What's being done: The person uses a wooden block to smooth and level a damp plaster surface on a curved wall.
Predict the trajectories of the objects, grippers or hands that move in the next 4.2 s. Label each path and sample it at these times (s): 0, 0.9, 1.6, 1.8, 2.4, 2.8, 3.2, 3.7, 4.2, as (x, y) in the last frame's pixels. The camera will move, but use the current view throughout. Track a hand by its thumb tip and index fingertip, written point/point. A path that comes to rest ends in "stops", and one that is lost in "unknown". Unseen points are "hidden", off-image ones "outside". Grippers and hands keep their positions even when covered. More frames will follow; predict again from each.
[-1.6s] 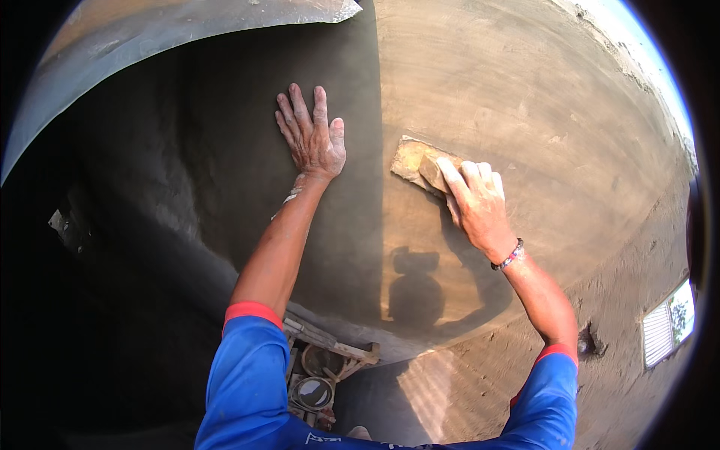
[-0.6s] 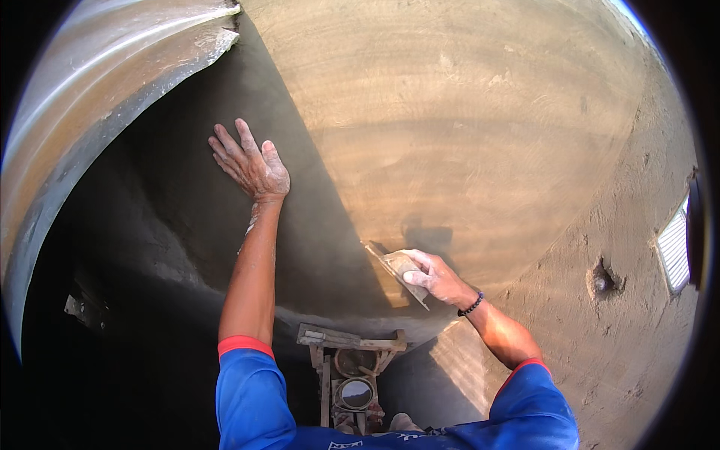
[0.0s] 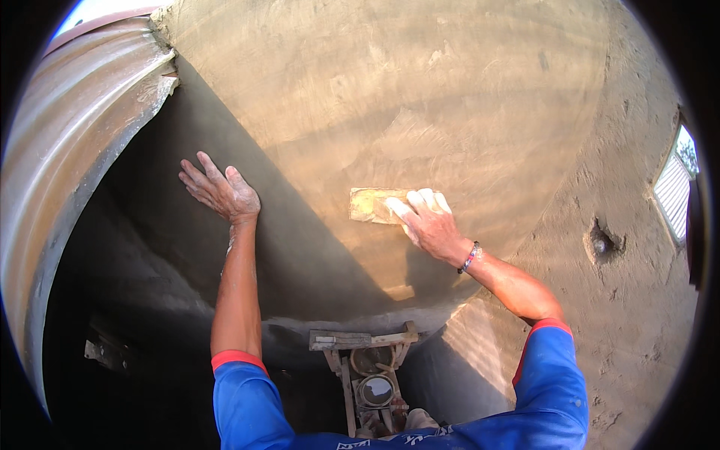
rectangular plastering trowel with wooden handle: (386, 207) (412, 124) (388, 122) (374, 219) (383, 258) (457, 160) (507, 129) (449, 183) (419, 239)
right hand: (407, 222)/(392, 200) (439, 153)/(433, 116) (413, 144)/(398, 112) (403, 219)/(380, 200) (401, 266)/(393, 242) (458, 185)/(473, 162) (509, 149)/(526, 126) (461, 205)/(470, 178) (438, 256)/(430, 234)

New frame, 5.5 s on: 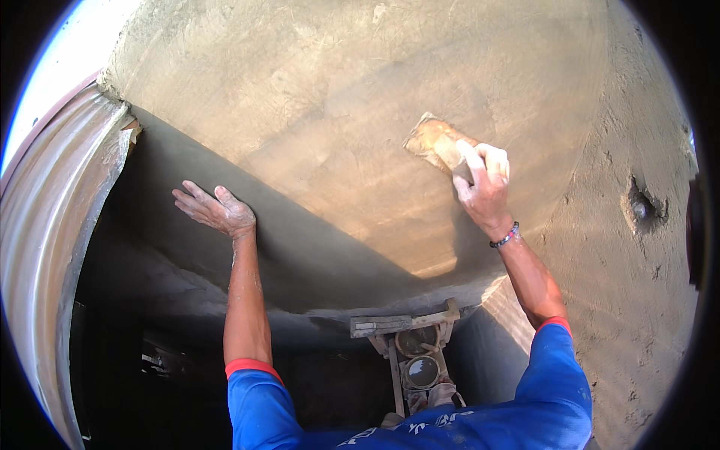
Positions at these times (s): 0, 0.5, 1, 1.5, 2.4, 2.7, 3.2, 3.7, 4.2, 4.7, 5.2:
rectangular plastering trowel with wooden handle: (443, 147) (390, 62) (265, 123) (302, 191) (236, 79) (338, 151) (333, 158) (282, 178) (255, 150) (256, 148) (234, 169)
left hand: (218, 184)/(182, 181) (226, 183)/(193, 176) (281, 250)/(261, 247) (377, 339)/(369, 329) (421, 267)/(410, 246) (367, 208)/(319, 195) (362, 157)/(322, 141) (302, 182)/(279, 159) (274, 165)/(258, 136) (269, 159)/(259, 133) (250, 163)/(232, 141)
right hand: (457, 172)/(459, 144) (410, 100)/(399, 58) (298, 132)/(266, 113) (324, 180)/(291, 175) (274, 86)/(230, 71) (370, 174)/(341, 138) (390, 192)/(369, 157) (478, 261)/(471, 238) (453, 275)/(444, 254) (458, 285)/(447, 266) (478, 299)/(472, 279)

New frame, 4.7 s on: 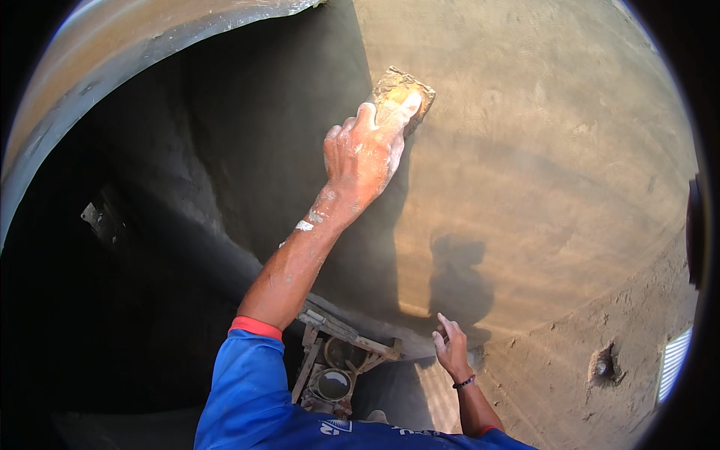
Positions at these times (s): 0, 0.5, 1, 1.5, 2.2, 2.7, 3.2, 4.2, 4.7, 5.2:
rectangular plastering trowel with wooden handle: (394, 112) (358, 112) (383, 120) (452, 136) (500, 172) (549, 137) (523, 238) (555, 207) (520, 201) (498, 239)
left hand: (395, 131)/(411, 105) (375, 119)/(379, 88) (398, 131)/(395, 95) (462, 150)/(468, 114) (495, 189)/(524, 168) (546, 153)/(572, 133) (526, 258)/(540, 224) (461, 163)/(452, 112) unknown
right hand: (435, 336)/(438, 316) (441, 357)/(446, 338) (442, 366)/(448, 348) (433, 370)/(440, 353) (434, 376)/(440, 359) (434, 377)/(442, 361) (484, 294)/(507, 269) (540, 215)/(570, 195) (507, 214)/(522, 178) (494, 253)/(501, 220)

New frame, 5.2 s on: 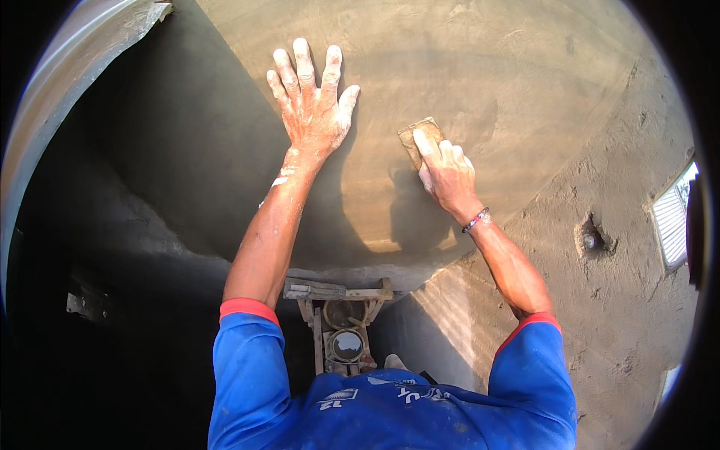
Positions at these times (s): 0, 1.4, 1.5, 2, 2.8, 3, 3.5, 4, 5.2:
rectangular plastering trowel with wooden handle: (428, 147) (423, 98) (369, 39) (282, 42) (487, 127) (486, 74) (485, 96) (477, 106) (471, 111)
left hand: (356, 92)/(338, 49) (335, 254)/(309, 223) (345, 248)/(318, 217) (346, 281)/(323, 254) (321, 276)/(294, 242) (369, 195)/(356, 154) (380, 167)/(372, 134) (374, 168)/(363, 136) unknown
right hand: (430, 162)/(422, 128) (424, 119)/(397, 84) (370, 66)/(342, 23) (290, 63)/(266, 41) (480, 142)/(475, 106) (483, 73)/(497, 35) (478, 101)/(493, 65) (468, 110)/(482, 75) (465, 125)/(473, 85)

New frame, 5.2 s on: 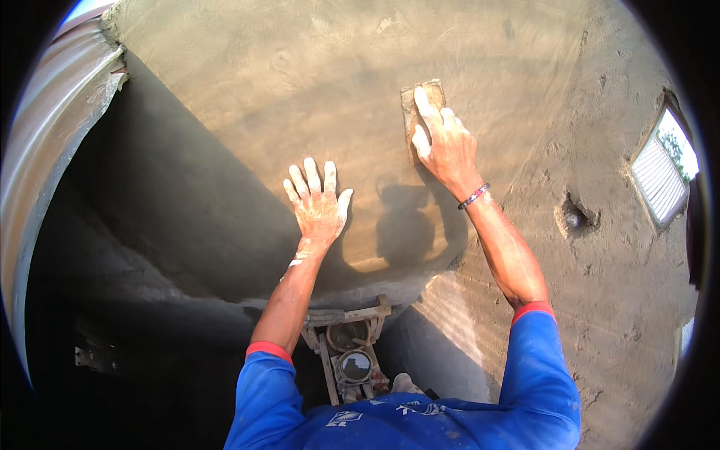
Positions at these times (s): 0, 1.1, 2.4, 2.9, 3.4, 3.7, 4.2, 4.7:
rectangular plastering trowel with wooden handle: (426, 119) (408, 108) (419, 164) (416, 206) (380, 227) (364, 202) (354, 204) (340, 238)
right hand: (423, 135)/(423, 94) (408, 109)/(424, 68) (409, 172)/(418, 138) (409, 214)/(410, 188) (373, 236)/(374, 211) (356, 206)/(371, 179) (344, 212)/(362, 184) (345, 250)/(342, 223)

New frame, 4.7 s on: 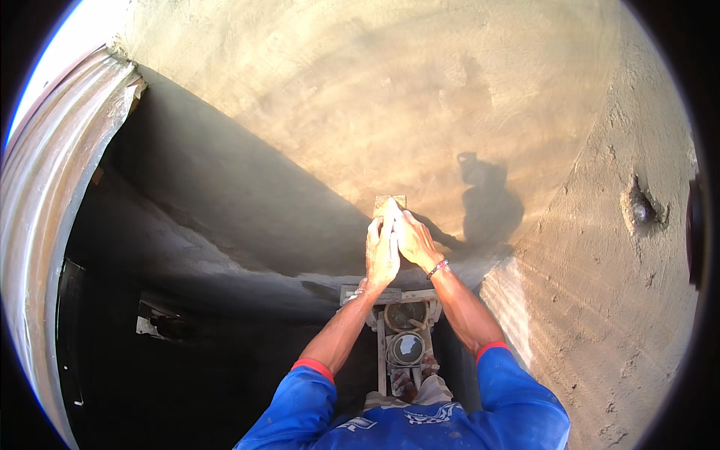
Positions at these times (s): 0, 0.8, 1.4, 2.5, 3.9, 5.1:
rectangular plastering trowel with wooden handle: (389, 216) (382, 218) (365, 226) (354, 207) (355, 121) (458, 137)
left hand: (395, 236)/(387, 212) (392, 222)/(390, 199) (375, 226)/(365, 208) (367, 214)/(359, 192) (372, 127)/(359, 92) (469, 157)/(460, 122)
right hand: (394, 229)/(392, 199) (429, 266)/(435, 240) (466, 295)/(468, 270) (491, 306)/(494, 282) (487, 310)/(490, 288) (457, 167)/(477, 129)

